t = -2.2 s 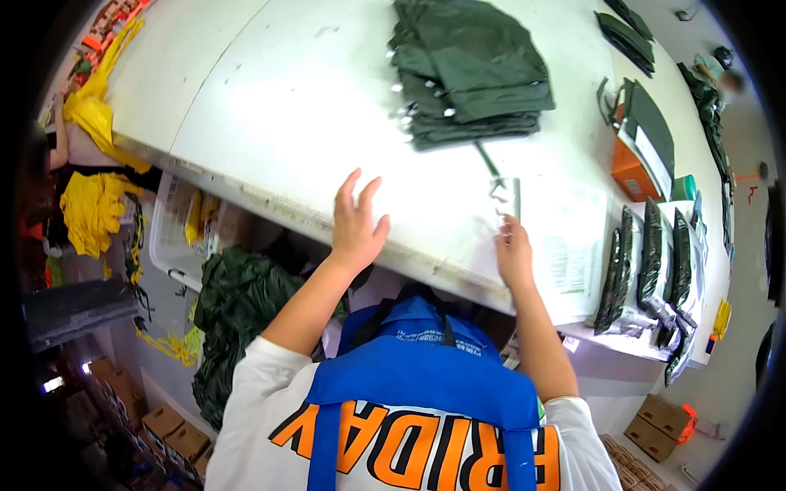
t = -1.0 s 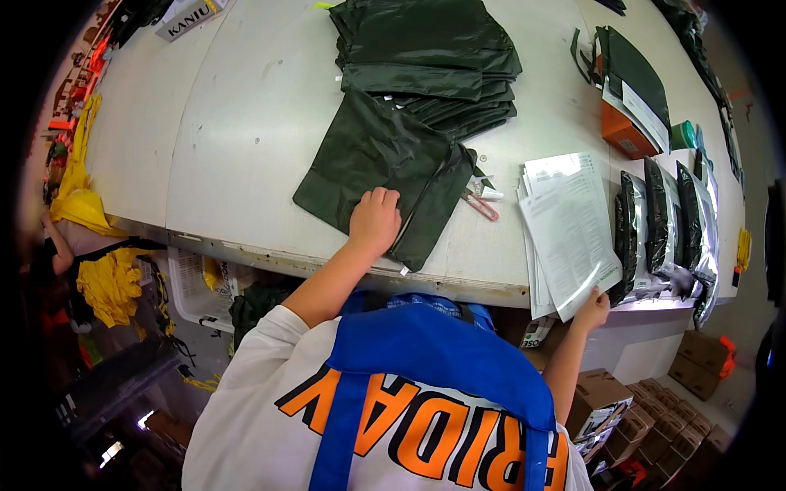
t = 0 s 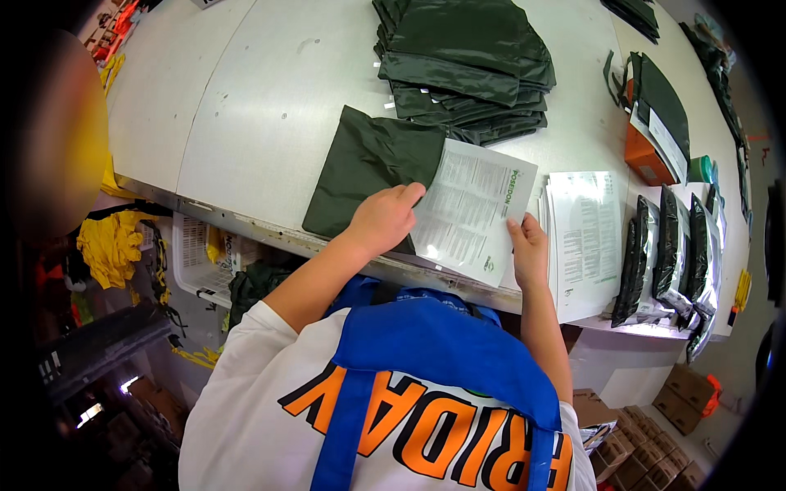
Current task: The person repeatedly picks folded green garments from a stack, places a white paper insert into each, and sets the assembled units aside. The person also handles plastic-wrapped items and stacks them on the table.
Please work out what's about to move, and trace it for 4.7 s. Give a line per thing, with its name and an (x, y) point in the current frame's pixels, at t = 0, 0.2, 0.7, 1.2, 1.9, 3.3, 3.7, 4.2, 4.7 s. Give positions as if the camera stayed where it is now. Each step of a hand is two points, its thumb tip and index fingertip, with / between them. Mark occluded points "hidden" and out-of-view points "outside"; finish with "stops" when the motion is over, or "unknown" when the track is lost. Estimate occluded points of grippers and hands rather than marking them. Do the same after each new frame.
dark green fabric pouch: (368, 172) (365, 172) (339, 195) (293, 172) stops
dark green fabric pouch: (464, 47) (464, 47) (464, 47) (468, 43) (391, 196) (369, 209) stops
dark green fabric pouch: hidden hidden hidden hidden (484, 35) (484, 35) (482, 38) (410, 164) (361, 196)
white printed insert sheet: (473, 211) (460, 213) (414, 217) (382, 211) hidden hidden hidden hidden hidden
white printed insert sheet: (586, 243) (586, 243) (586, 243) (585, 243) (582, 246) (442, 225) (442, 225) (442, 225) hidden
white printed insert sheet: hidden hidden hidden hidden hidden (582, 243) (576, 249) (577, 256) (509, 221)
left hand: (409, 210)/(416, 195) (409, 215)/(415, 198) (407, 234)/(415, 200) (426, 92)/(432, 63) (414, 223)/(411, 195) (424, 160)/(427, 133) (442, 85)/(439, 76) (407, 248)/(415, 227) (395, 214)/(391, 210)
right hand: (518, 220)/(512, 218) (480, 220)/(475, 214) (435, 220)/(443, 224) (581, 291)/(604, 308) (593, 301)/(587, 307) (529, 237)/(549, 228) (577, 295)/(592, 311) (603, 308)/(604, 307) (578, 263)/(573, 264)

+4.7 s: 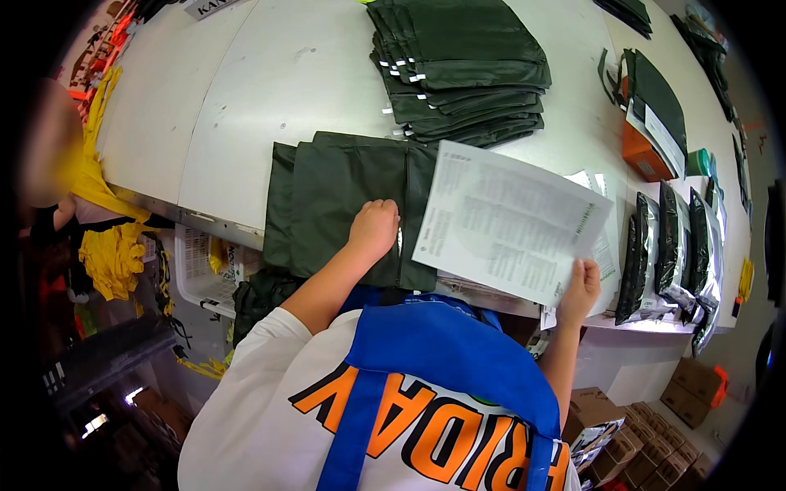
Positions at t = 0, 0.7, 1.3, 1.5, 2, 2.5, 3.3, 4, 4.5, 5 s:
dark green fabric pouch: (362, 203) (346, 179) (357, 203) (357, 203) (357, 203) hidden hidden hidden hidden hidden
dark green fabric pouch: (473, 43) (473, 43) (473, 43) (457, 31) (448, 53) (367, 177) (346, 172) (346, 190) (330, 189) (308, 193)
white printed insert sheet: (510, 223) (470, 207) (429, 228) stops
white printed insert sheet: hidden (584, 242) (584, 242) (576, 237) (578, 235) (602, 236) (478, 211) (431, 208) (441, 199) (400, 207)
left hand: (396, 220)/(392, 216) (390, 201)/(383, 199) (427, 151)/(426, 127) (442, 101)/(443, 72) (422, 103)/(423, 89) (389, 222)/(378, 200) (371, 197)/(362, 197) (390, 218)/(382, 216) (370, 212)/(363, 212) (348, 212)/(340, 206)
right hand: (579, 262)/(574, 264) (544, 223)/(539, 225) (507, 228)/(517, 216) (570, 272)/(596, 294) (592, 279)/(602, 292) (620, 289)/(618, 292) (546, 215)/(541, 215) (442, 215)/(442, 208) (493, 193)/(491, 188) (435, 212)/(435, 213)

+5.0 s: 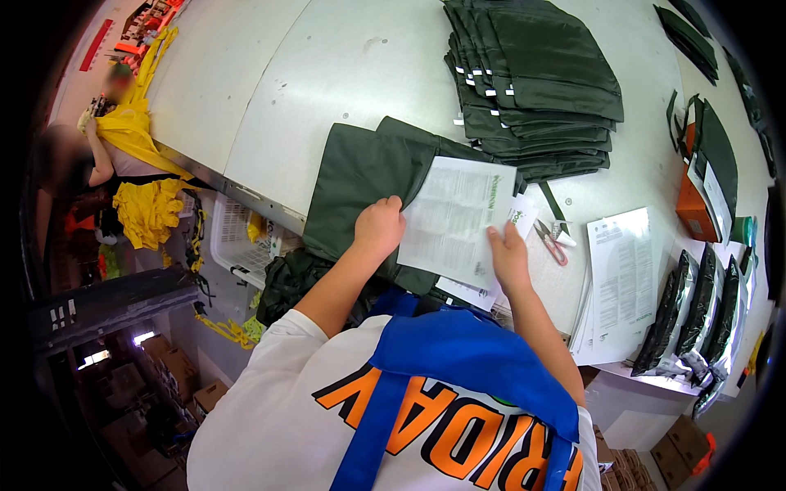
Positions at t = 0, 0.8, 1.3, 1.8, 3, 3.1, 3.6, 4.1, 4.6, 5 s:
dark green fabric pouch: (362, 190) (386, 174) hidden hidden hidden hidden hidden hidden hidden hidden
dark green fabric pouch: (553, 59) (556, 60) (481, 172) (450, 184) (403, 224) (403, 224) (403, 224) hidden hidden hidden
dark green fabric pouch: hidden hidden (567, 68) (567, 68) (567, 68) (567, 68) (551, 87) (471, 181) (468, 182) (435, 206)
white printed insert sheet: (454, 221) (494, 238) (494, 238) (494, 238) (494, 238) (494, 238) (494, 238) hidden hidden hidden
white printed insert sheet: (618, 282) (615, 282) (609, 301) (572, 275) (453, 228) (453, 228) (453, 228) (453, 228) (453, 228) hidden
white printed insert sheet: hidden hidden hidden hidden (599, 276) (600, 276) (621, 283) (599, 265) (554, 267) (498, 255)
left hand: (401, 215)/(394, 208) (514, 109)/(519, 96) (440, 262)/(448, 246) (460, 226)/(455, 219) (462, 114)/(466, 109) (454, 127)/(461, 124) (486, 81)/(486, 69) (461, 236)/(463, 212) (479, 222)/(473, 220) (466, 266)/(462, 264)
right hand: (488, 232)/(488, 232) (613, 333)/(630, 351) (628, 348)/(632, 348) (623, 325)/(617, 316) (607, 327)/(627, 342) (606, 327)/(629, 340) (624, 325)/(632, 329) (627, 327)/(630, 315) (594, 313)/(598, 297) (495, 264)/(502, 252)

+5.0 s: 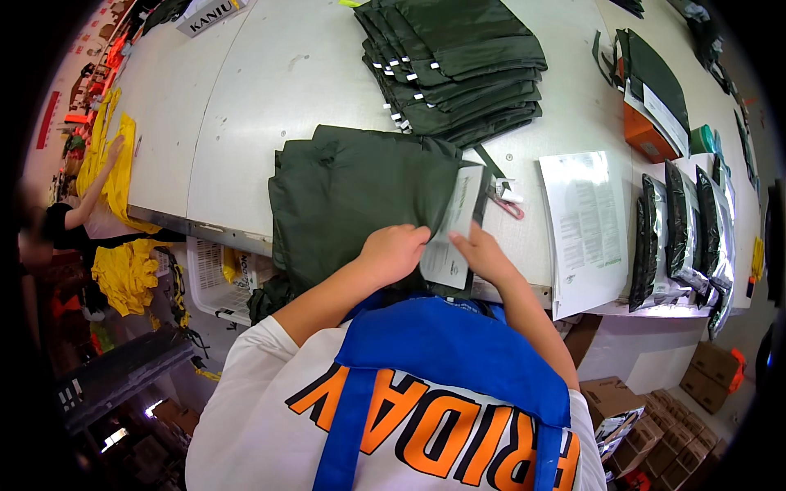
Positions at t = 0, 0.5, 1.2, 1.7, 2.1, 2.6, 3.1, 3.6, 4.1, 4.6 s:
dark green fabric pouch: (381, 196) (390, 216) hidden hidden hidden hidden hidden hidden hidden hidden
dark green fabric pouch: (473, 34) (473, 34) (428, 199) (417, 185) (413, 174) (401, 189) (362, 211) (362, 211) hidden hidden
dark green fabric pouch: hidden hidden (475, 38) (475, 38) (475, 38) (475, 38) (475, 38) (481, 60) (439, 199) (427, 167)
white printed insert sheet: (454, 227) (451, 204) hidden hidden hidden hidden hidden hidden hidden hidden
white printed insert sheet: (586, 231) (586, 227) (586, 233) (547, 256) (511, 234) (490, 224) (444, 211) stops
white printed insert sheet: hidden hidden hidden hidden hidden (583, 232) (583, 232) (589, 242) (604, 229) (521, 274)
left hand: (423, 244)/(419, 243) (421, 134)/(418, 120) (431, 259)/(429, 242) (428, 200)/(421, 200) (444, 207)/(437, 203) (451, 218)/(444, 215) (428, 160)/(422, 131) (421, 86)/(416, 84) (441, 238)/(436, 212) (442, 200)/(436, 198)
right hand: (452, 235)/(457, 224) (585, 268)/(619, 283) (614, 283)/(617, 288) (611, 283)/(608, 282) (586, 240)/(584, 237) (511, 226)/(511, 224) (580, 250)/(607, 253) (608, 289)/(605, 295) (633, 285)/(627, 282) (596, 283)/(589, 283)

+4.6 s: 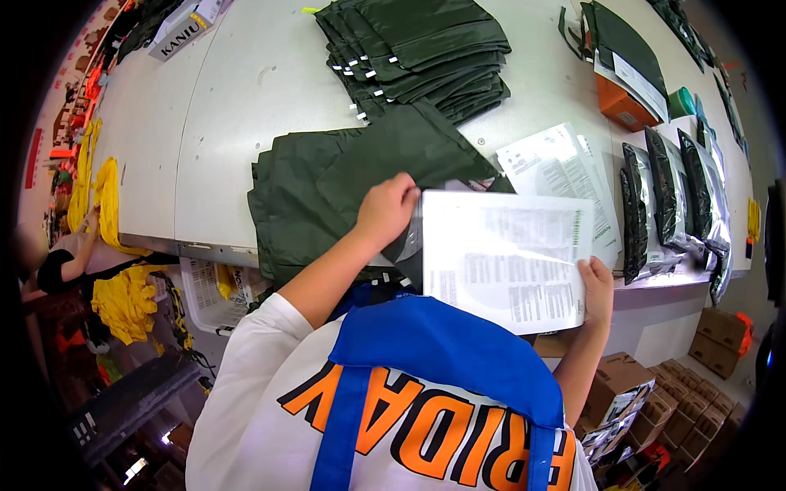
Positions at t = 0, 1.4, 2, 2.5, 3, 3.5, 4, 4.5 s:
dark green fabric pouch: (399, 160) (353, 235) hidden hidden hidden hidden hidden hidden
dark green fabric pouch: (436, 27) (433, 30) (406, 177) (388, 145) (381, 170) (377, 210) stops
dark green fabric pouch: hidden hidden (431, 28) (431, 28) (431, 28) (431, 28) (429, 31) (397, 127)
white printed insert sheet: (506, 258) (383, 203) hidden hidden hidden hidden hidden hidden
white printed insert sheet: (553, 172) (563, 218) (591, 213) (498, 244) (462, 205) (438, 197) stops
white printed insert sheet: hidden hidden hidden hidden (568, 205) (569, 205) (571, 218) (582, 198)
left hand: (417, 191)/(410, 190) (394, 98)/(393, 93) (406, 254)/(404, 231) (408, 170)/(401, 169) (422, 203)/(416, 200) (404, 84)/(401, 61) (394, 82)/(399, 72) (397, 222)/(397, 206)
right hand: (586, 260)/(579, 260) (588, 262)/(603, 270) (621, 260)/(620, 253) (576, 250)/(567, 247) (477, 215)/(472, 206) (578, 250)/(611, 261) (591, 266)/(589, 274) (607, 262)/(602, 251)

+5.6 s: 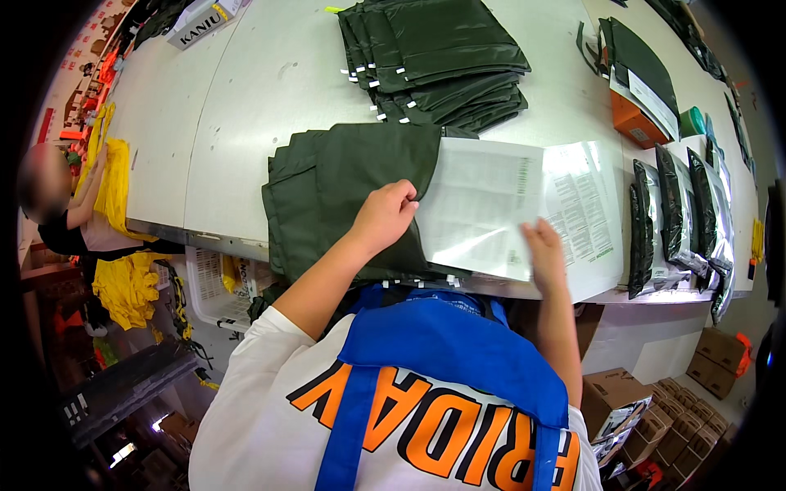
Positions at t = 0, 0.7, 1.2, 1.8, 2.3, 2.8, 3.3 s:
dark green fabric pouch: (375, 190) (396, 208) hidden hidden hidden hidden hidden
dark green fabric pouch: (452, 39) (451, 40) (415, 144) (383, 161) (381, 160) (394, 198) (394, 198)
dark green fabric pouch: hidden hidden (449, 40) (449, 40) (449, 40) (449, 40) (450, 68)
white printed insert sheet: (481, 209) (448, 216) (448, 216) hidden hidden hidden hidden
white printed insert sheet: (580, 215) (572, 226) (587, 223) (506, 234) (496, 212) (457, 206) (457, 206)
white printed insert sheet: hidden hidden hidden (584, 191) (584, 191) (584, 191) (587, 221)
left hand: (415, 204)/(410, 199) (417, 84)/(417, 72) (411, 226)/(409, 210) (408, 190)/(404, 190) (412, 197)/(405, 195) (429, 110)/(424, 80) (407, 105)/(406, 101)
right hand: (524, 225)/(516, 221) (580, 272)/(612, 280) (605, 273)/(598, 282) (576, 255)/(570, 257) (561, 221)/(555, 225) (560, 227)/(585, 224) (599, 279)/(595, 287)

